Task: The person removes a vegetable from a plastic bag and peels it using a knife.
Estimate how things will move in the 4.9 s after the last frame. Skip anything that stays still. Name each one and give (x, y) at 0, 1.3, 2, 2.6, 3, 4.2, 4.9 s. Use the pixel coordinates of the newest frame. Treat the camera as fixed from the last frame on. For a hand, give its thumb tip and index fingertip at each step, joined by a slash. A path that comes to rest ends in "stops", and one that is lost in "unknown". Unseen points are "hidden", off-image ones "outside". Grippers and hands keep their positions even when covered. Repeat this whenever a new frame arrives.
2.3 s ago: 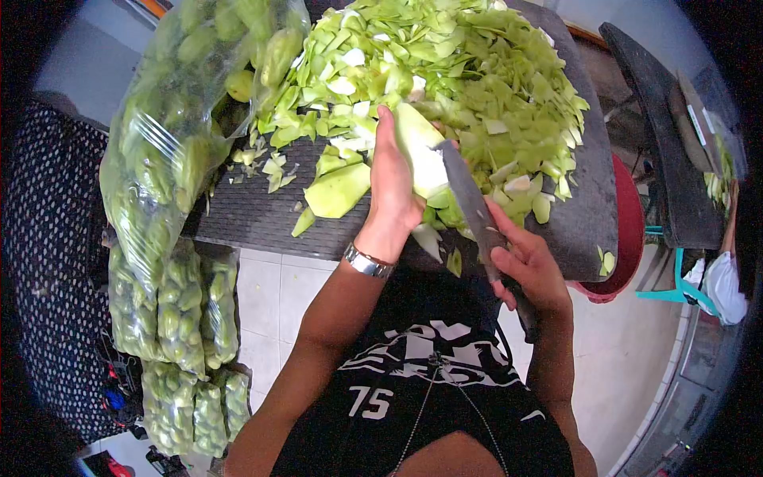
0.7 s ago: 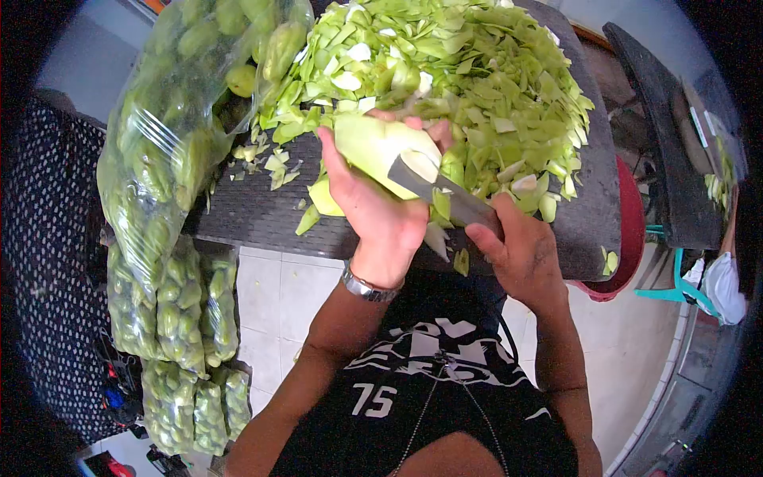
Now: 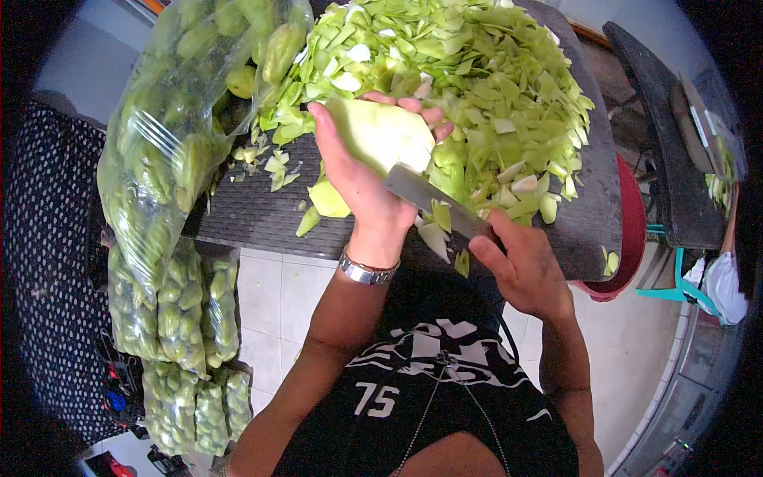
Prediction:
large kitchen knife with black handle: (459, 218) (454, 216) (455, 215) (450, 209) (451, 206) (457, 148) (479, 203)
peeled pale green chayote half: (381, 138) (388, 143) (375, 156) (384, 154) (386, 147) (426, 172) (405, 148)
left hand: (304, 114)/(386, 97) (307, 122)/(395, 107) (291, 146)/(370, 120) (311, 147)/(376, 126) (322, 132)/(379, 122) (390, 128)/(412, 124) (359, 113)/(402, 110)
right hand: (474, 239)/(493, 235) (466, 242)/(492, 228) (467, 238)/(497, 231) (459, 234)/(495, 229) (450, 234)/(493, 223) (470, 179)/(482, 177) (493, 217)/(491, 195)

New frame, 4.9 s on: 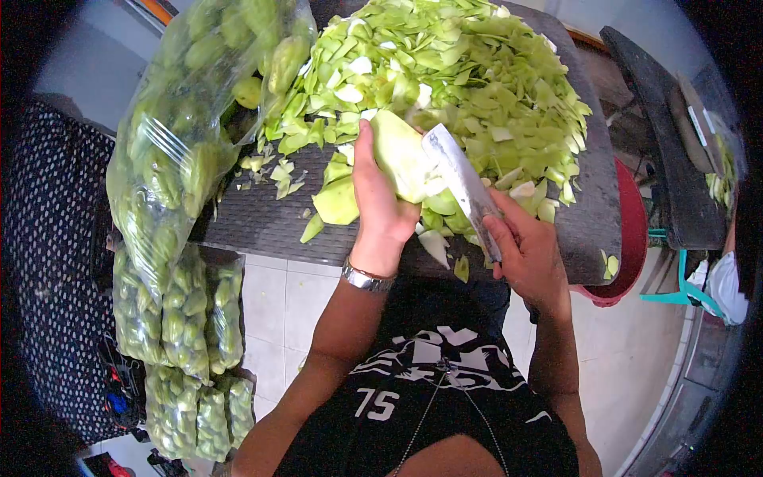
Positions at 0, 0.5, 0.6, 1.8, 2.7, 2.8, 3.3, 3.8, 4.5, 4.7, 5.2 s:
large kitchen knife with black handle: (477, 209) (467, 221) (471, 222) (505, 186) (514, 239) (528, 220) (516, 204) (465, 212) (479, 214) stops
peeled pale green chayote half: (403, 156) (399, 147) (403, 147) (376, 151) (639, 222) hidden hidden hidden hidden hidden hidden
peeled pale green chayote half: (336, 200) (336, 200) (336, 200) (336, 200) (336, 200) (342, 197) (365, 184) (365, 153) (400, 143) (403, 144) (423, 157)
left hand: (360, 123)/(401, 120) (352, 124)/(410, 120) (357, 124)/(412, 121) (338, 123)/(369, 120) (558, 167)/(549, 154) (466, 183)/(455, 156) (358, 205)/(354, 177) (331, 119)/(377, 115) (357, 99)/(402, 105) (364, 101)/(400, 106) (388, 112)/(423, 118)
right hand: (490, 222)/(488, 201) (478, 233)/(476, 215) (479, 232)/(473, 218) (512, 215)/(515, 174) (510, 221)/(506, 211) (530, 207)/(518, 205) (519, 205)/(503, 182) (470, 243)/(479, 179) (487, 244)/(487, 183) stops

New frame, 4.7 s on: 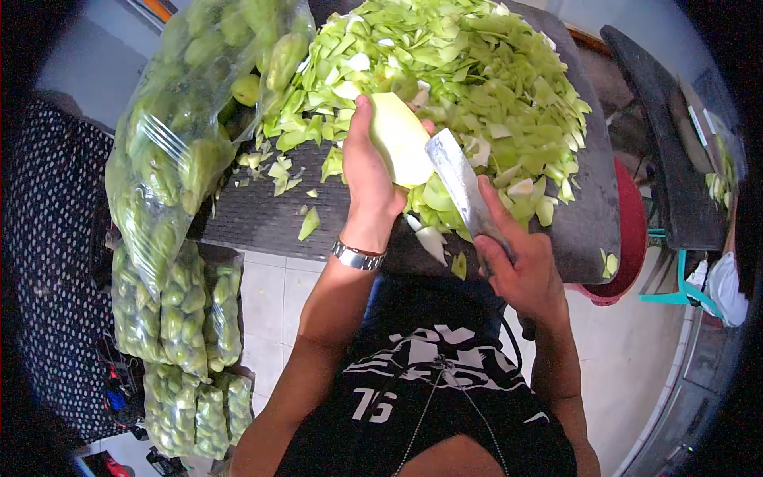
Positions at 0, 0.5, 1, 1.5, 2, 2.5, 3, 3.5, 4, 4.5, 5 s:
large kitchen knife with black handle: (477, 211) (477, 206) (479, 221) (479, 215) (480, 213) (481, 215) (479, 215) (495, 207) (442, 222) (440, 219) (438, 216)
peeled pale green chayote half: (399, 140) (419, 153) (421, 151) (417, 146) (427, 145) (425, 142) (421, 144) (405, 141) (390, 144) (383, 145) (378, 147)
left hand: (361, 97)/(397, 102) (385, 108)/(421, 114) (400, 103)/(432, 114) (383, 103)/(416, 109) (394, 100)/(426, 108) (384, 111)/(426, 113) (380, 114)/(424, 116) (358, 110)/(407, 103) (343, 114)/(399, 101) (331, 129)/(384, 110) (324, 132)/(375, 113)
right hand: (487, 239)/(488, 178) (485, 236)/(485, 176) (485, 256)/(485, 195) (484, 245)/(481, 185) (488, 239)/(486, 177) (488, 243)/(484, 182) (481, 244)/(479, 185) (494, 239)/(490, 187) (464, 258)/(461, 211) (459, 253)/(457, 204) (455, 252)/(454, 203)

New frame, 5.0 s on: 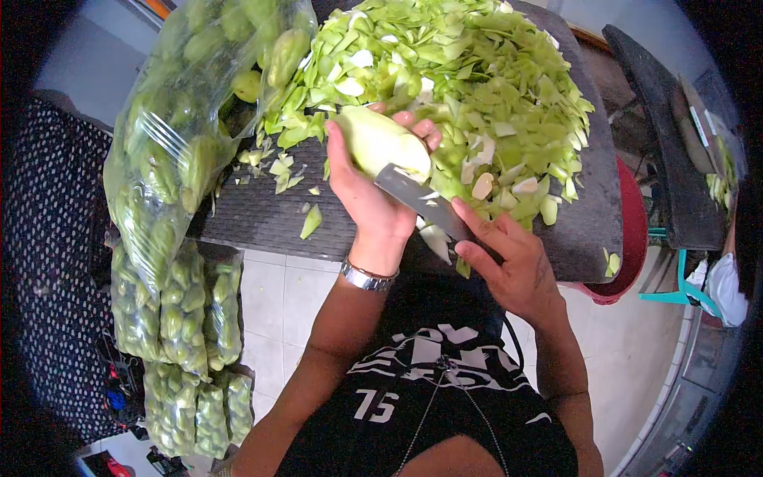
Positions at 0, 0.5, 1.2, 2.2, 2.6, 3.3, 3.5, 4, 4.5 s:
large kitchen knife with black handle: (444, 215) (442, 215) (444, 215) (495, 211) (492, 158) (530, 210) (524, 220) (533, 235) (542, 243)
peeled pale green chayote half: (384, 144) (386, 153) (391, 159) (388, 155) (637, 155) hidden hidden hidden hidden
left hand: (328, 128)/(380, 109) (328, 142)/(382, 124) (336, 141)/(389, 127) (363, 126)/(391, 119) (647, 143)/(639, 129) (257, 90)/(240, 96) (257, 69)/(248, 79) (257, 78)/(239, 71) (273, 90)/(233, 80)
right hand: (461, 251)/(460, 201) (458, 250)/(456, 202) (462, 251)/(462, 200) (498, 230)/(482, 210) (497, 228)/(483, 226) (525, 214)/(518, 204) (520, 228)/(513, 218) (527, 248)/(520, 234) (533, 253)/(527, 238)

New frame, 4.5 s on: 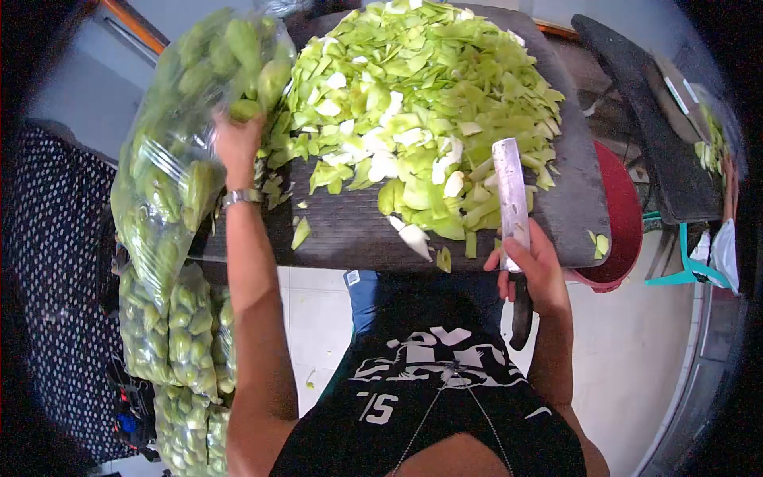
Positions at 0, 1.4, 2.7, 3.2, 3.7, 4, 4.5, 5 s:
large kitchen knife with black handle: (515, 228) (505, 179) (436, 209) (462, 156) (442, 194) (416, 221) (431, 213) (451, 195)
whole green chayote: (244, 112) (400, 169) (421, 190) (381, 183) (384, 177) (404, 189) (405, 190) (403, 197)
left hand: (259, 116)/(224, 110) (370, 148)/(430, 148) (447, 233)/(423, 167) (357, 170)/(401, 167) (361, 165)/(397, 166) (381, 163)/(419, 162) (386, 160)/(417, 170) (384, 166)/(413, 170)
right hand: (506, 238)/(501, 226) (491, 200)/(489, 191) (450, 210)/(482, 192) (480, 175)/(494, 191) (450, 216)/(477, 214) (421, 245)/(463, 221) (439, 237)/(475, 205) (458, 207)/(489, 196)

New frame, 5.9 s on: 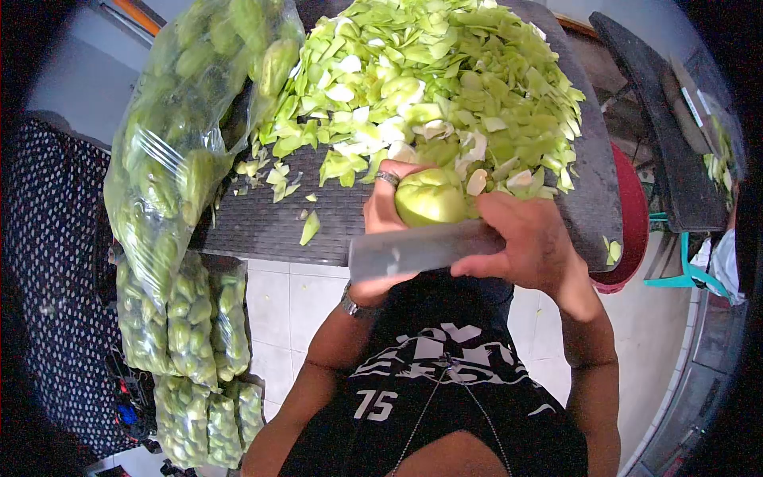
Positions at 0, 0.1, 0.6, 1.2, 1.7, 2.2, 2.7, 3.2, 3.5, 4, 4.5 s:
large kitchen knife with black handle: (444, 246) (480, 180) (448, 220) (527, 155) (464, 206) (434, 221) (440, 220) (481, 195) (465, 217) (433, 216) (441, 207)
whole green chayote: (430, 203) (426, 217) (435, 197) (427, 207) (414, 187) (440, 185) (436, 185) (401, 173) (423, 173) (439, 182) (447, 197)
left hand: (462, 227)/(418, 171) (463, 255)/(419, 184) (459, 228)/(430, 172) (440, 223)/(425, 170) (375, 157)/(418, 151) (460, 226)/(423, 148) (404, 156)/(428, 147) (364, 140)/(395, 140) (383, 142)/(418, 143) (401, 158)/(434, 152) (404, 173)/(434, 166)
right hand: (452, 268)/(491, 224) (492, 207)/(522, 197) (465, 245)/(498, 225) (540, 178)/(555, 192) (476, 232)/(507, 219) (442, 251)/(484, 209) (452, 240)/(492, 204) (497, 218)/(531, 211) (471, 240)/(508, 221) (443, 242)/(490, 214) (455, 230)/(495, 205)

